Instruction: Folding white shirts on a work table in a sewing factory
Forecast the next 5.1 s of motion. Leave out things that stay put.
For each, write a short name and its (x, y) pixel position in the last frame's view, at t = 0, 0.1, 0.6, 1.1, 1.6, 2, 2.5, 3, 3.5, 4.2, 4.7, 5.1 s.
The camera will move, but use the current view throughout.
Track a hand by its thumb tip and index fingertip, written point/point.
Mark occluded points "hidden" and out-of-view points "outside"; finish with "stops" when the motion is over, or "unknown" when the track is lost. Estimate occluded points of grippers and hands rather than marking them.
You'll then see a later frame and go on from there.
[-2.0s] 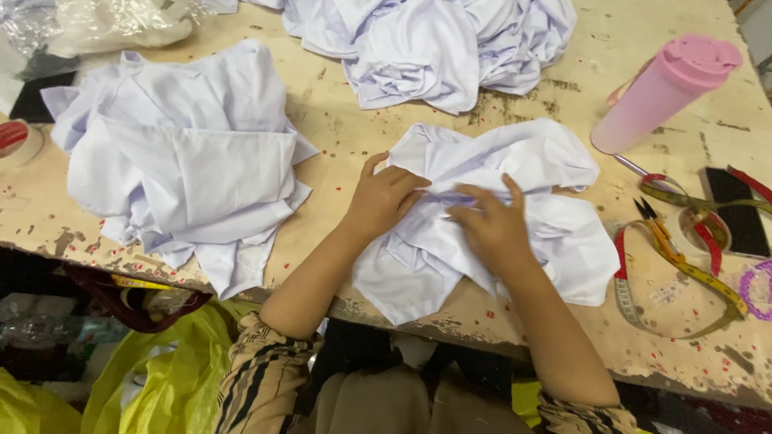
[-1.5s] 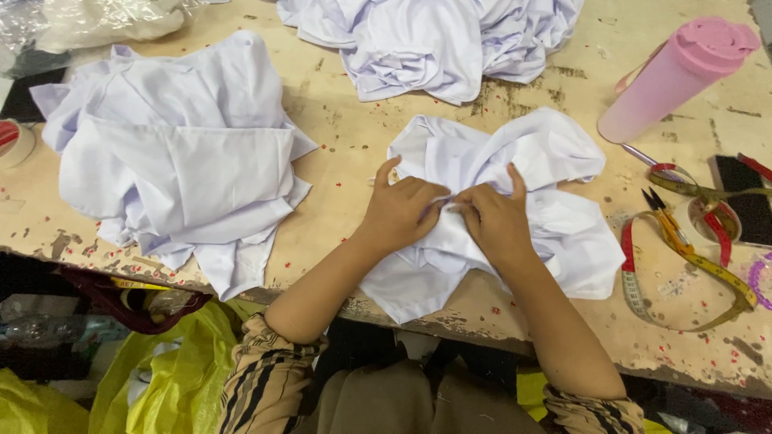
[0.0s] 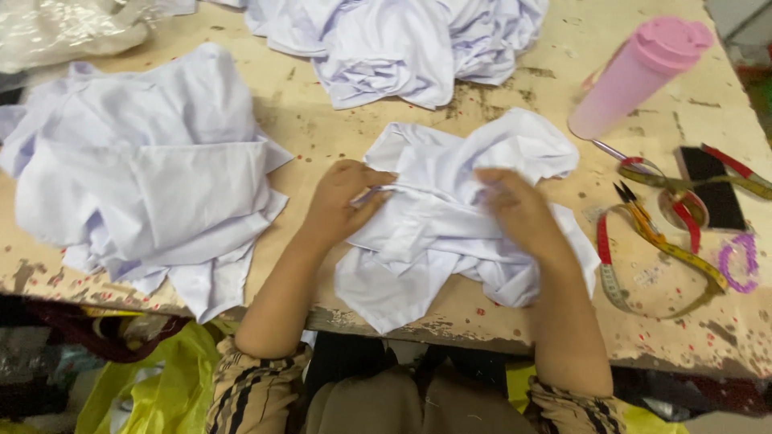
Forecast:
white shirt: (452, 217) (457, 211) (451, 215) (444, 219) (440, 219) (442, 217) (424, 215) (413, 218) (411, 221) (406, 223) stops
left hand: (387, 193)/(393, 181) (381, 190)/(388, 184) (341, 161)/(354, 168) (349, 163)/(357, 166) (348, 163)/(351, 165) (338, 161)/(342, 157) (409, 199)/(409, 191) (366, 160)/(370, 153) (394, 153)/(395, 149) (397, 166)/(400, 164) (389, 165)/(393, 161) (379, 155)/(384, 145)
right hand: (483, 205)/(483, 177) (539, 177)/(531, 148) (542, 196)/(540, 185) (504, 188)/(495, 168) (490, 222)/(493, 194) (499, 195)/(511, 176) (519, 197)/(533, 175) (599, 167)/(606, 166) (564, 150)/(578, 146) (506, 193)/(519, 161) (529, 178)/(546, 176) (470, 275)/(461, 253)

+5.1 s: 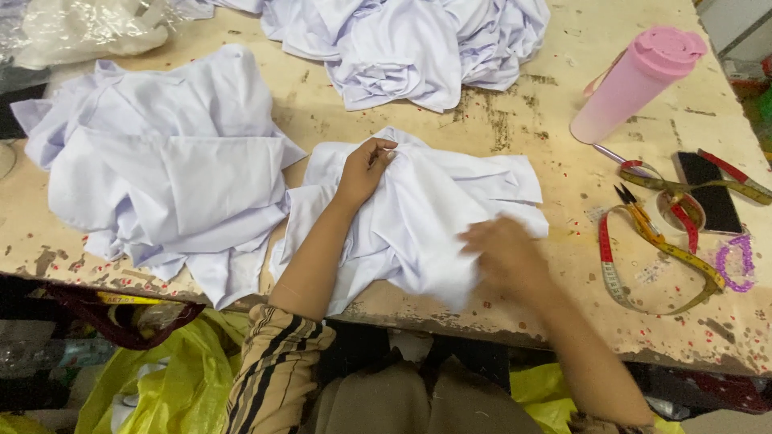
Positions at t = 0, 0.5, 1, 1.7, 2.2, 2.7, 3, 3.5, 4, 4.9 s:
white shirt: (413, 215) (406, 206) (414, 203) (414, 207) (406, 203) (406, 200) (413, 188) (429, 199) (440, 210) (416, 193)
left hand: (391, 154)/(395, 145) (387, 153)/(392, 150) (386, 155)/(388, 152) (397, 158)/(400, 157) (387, 153)/(393, 152) (389, 155)/(393, 153) (381, 146)/(388, 139) (367, 141)/(373, 135) (411, 150)/(411, 143) (400, 125)/(403, 114)
right hand: (477, 268)/(470, 245) (554, 155)/(535, 194) (527, 188)/(552, 167) (566, 187)/(564, 187) (508, 151)/(525, 150) (500, 153)/(513, 146) (537, 129)/(541, 124) (624, 182)/(639, 183) (426, 263)/(437, 209) (445, 233)/(438, 212)

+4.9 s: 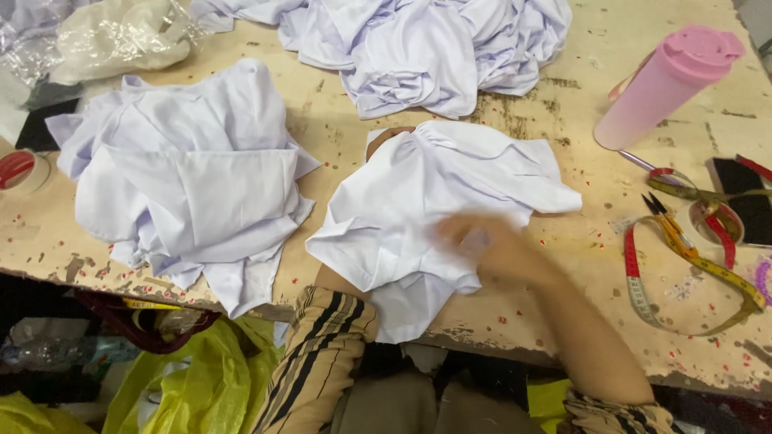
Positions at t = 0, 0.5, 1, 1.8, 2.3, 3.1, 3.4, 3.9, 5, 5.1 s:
white shirt: (428, 205) (411, 220) (475, 173) (539, 165) (530, 177) (526, 169) (528, 169) (443, 170) (414, 169) (415, 170)
left hand: (412, 133)/(415, 122) (408, 132)/(409, 124) (386, 140)/(384, 121) (410, 224)/(413, 195) (407, 193)/(404, 186) (386, 182)/(380, 170) (389, 181)/(376, 172) (325, 153)/(304, 132) (502, 201)/(499, 177) (502, 202)/(498, 175)
right hand: (457, 250)/(449, 227) (430, 255)/(423, 223) (518, 185)/(534, 158) (508, 214)/(498, 202) (453, 165)/(452, 152) (415, 182)/(410, 175) (457, 178)/(450, 159) (500, 159)/(510, 125) (582, 203)/(586, 221) (545, 216)/(552, 214)

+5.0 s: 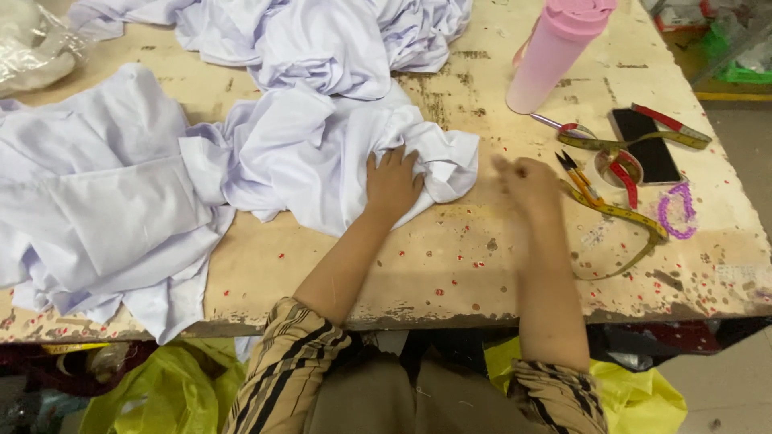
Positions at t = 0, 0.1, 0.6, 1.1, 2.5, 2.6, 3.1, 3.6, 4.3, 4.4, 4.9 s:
white shirt: (332, 157) (332, 157) (334, 153) (399, 140) (366, 196) (366, 196) (404, 136) (382, 151) (403, 192) (416, 195) (391, 156)
left hand: (422, 177)/(416, 154) (422, 177)/(415, 151) (442, 177)/(451, 161) (374, 139)/(381, 120) (225, 220)/(223, 230) (235, 164)/(211, 174) (155, 86)/(150, 60) (269, 185)/(250, 183) (269, 175)/(266, 186) (246, 148)/(249, 165) (189, 205)/(204, 220)
right hand: (488, 167)/(495, 184) (457, 185)/(464, 182) (470, 189)/(472, 184) (567, 153)/(578, 148) (540, 181)/(540, 180) (535, 153)/(550, 145) (660, 119)/(675, 85) (498, 166)/(518, 192) (582, 171)/(589, 189) (615, 148)/(610, 168) (591, 226)/(589, 220)

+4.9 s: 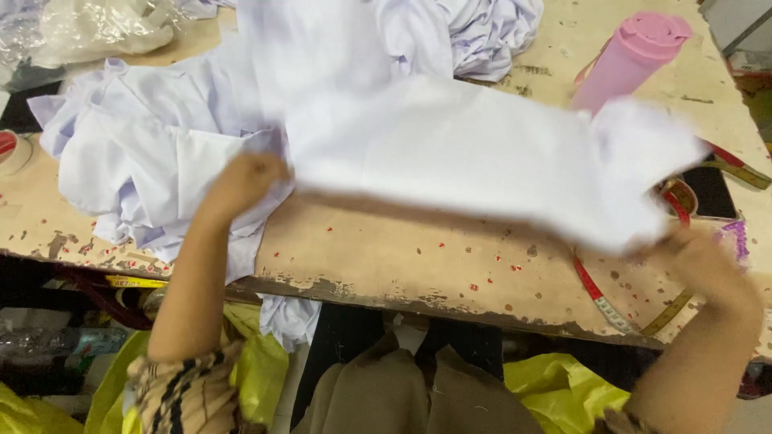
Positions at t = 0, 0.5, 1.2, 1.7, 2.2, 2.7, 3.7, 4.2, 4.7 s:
white shirt: (458, 145) (469, 155) (435, 156) (397, 132) (173, 120) (164, 101) (157, 95) stops
white shirt: (410, 42) (410, 42) (410, 42) (410, 42) (410, 42) (410, 42) (391, 79) (410, 158) (414, 142)
left hand: (274, 163)/(282, 179) (308, 114)/(289, 91) (342, 148)/(349, 137) (349, 148)/(342, 142) (131, 168)/(132, 163) (100, 151)/(39, 162) (343, 185)/(348, 170) (386, 215)/(391, 183) (401, 159)/(400, 141)
right hand: (645, 239)/(643, 235) (665, 129)/(695, 115) (481, 139)/(512, 52) (421, 138)/(442, 103) (221, 114)/(231, 73) (229, 105)/(236, 56) (454, 91)/(442, 95) (481, 197)/(473, 178) (494, 175)/(487, 148)

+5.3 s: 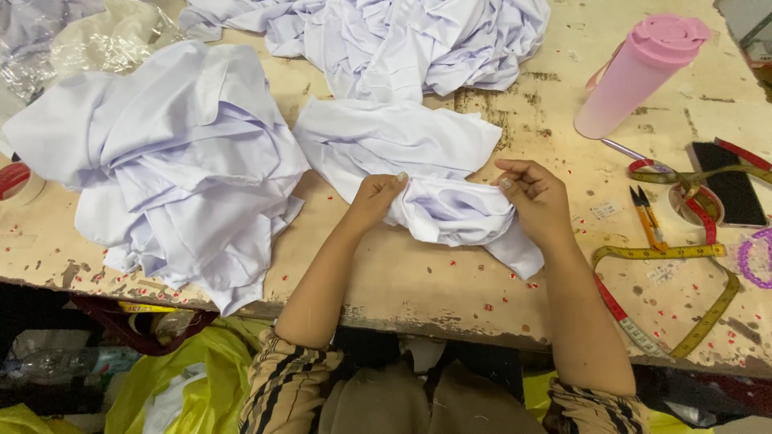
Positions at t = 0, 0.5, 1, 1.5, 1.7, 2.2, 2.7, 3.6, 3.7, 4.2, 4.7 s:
white shirt: (416, 169) (462, 175) (405, 190) (393, 194) (394, 194) (399, 189) (405, 190) (421, 193) (424, 192) (427, 195) (414, 196)
left hand: (404, 177)/(398, 200) (407, 198)/(399, 162) (419, 189)/(407, 189) (423, 186)/(430, 191) (422, 182)/(430, 187) (383, 162)/(392, 169) (366, 149)/(365, 164) (396, 192)/(391, 185) (377, 163)/(369, 143) (381, 166)/(382, 151) (432, 201)/(433, 195)
right hand: (504, 180)/(500, 163) (578, 174)/(590, 199) (503, 188)/(523, 146) (459, 214)/(469, 161) (480, 196)/(491, 169) (523, 171)/(529, 155) (519, 174)/(516, 170) (543, 156)/(553, 160) (542, 167)/(549, 150) (569, 160)/(578, 135) (521, 180)/(544, 141)

